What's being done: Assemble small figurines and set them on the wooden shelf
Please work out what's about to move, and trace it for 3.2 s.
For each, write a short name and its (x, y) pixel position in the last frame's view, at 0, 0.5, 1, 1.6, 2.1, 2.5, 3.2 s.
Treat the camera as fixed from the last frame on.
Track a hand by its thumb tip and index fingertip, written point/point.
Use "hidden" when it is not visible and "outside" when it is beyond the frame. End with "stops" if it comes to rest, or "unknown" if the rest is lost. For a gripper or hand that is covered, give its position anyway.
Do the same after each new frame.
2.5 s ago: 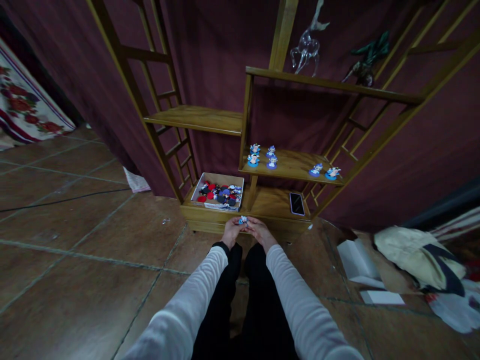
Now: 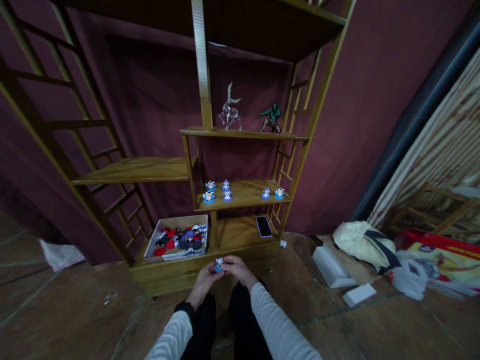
small white figurine with blue base: (218, 265) (217, 268) (229, 257) (242, 221) (244, 248) (242, 253) (256, 182)
left hand: (225, 273)/(224, 263) (223, 276)/(220, 265) (235, 263)/(234, 257) (249, 226)/(244, 223) (248, 253)/(247, 245) (244, 258)/(246, 248) (265, 188)/(259, 186)
right hand: (220, 266)/(219, 263) (217, 271)/(217, 267) (234, 258)/(231, 253) (248, 253)/(246, 251) (252, 248)/(247, 248) (248, 253)/(245, 250) (257, 250)/(254, 249)

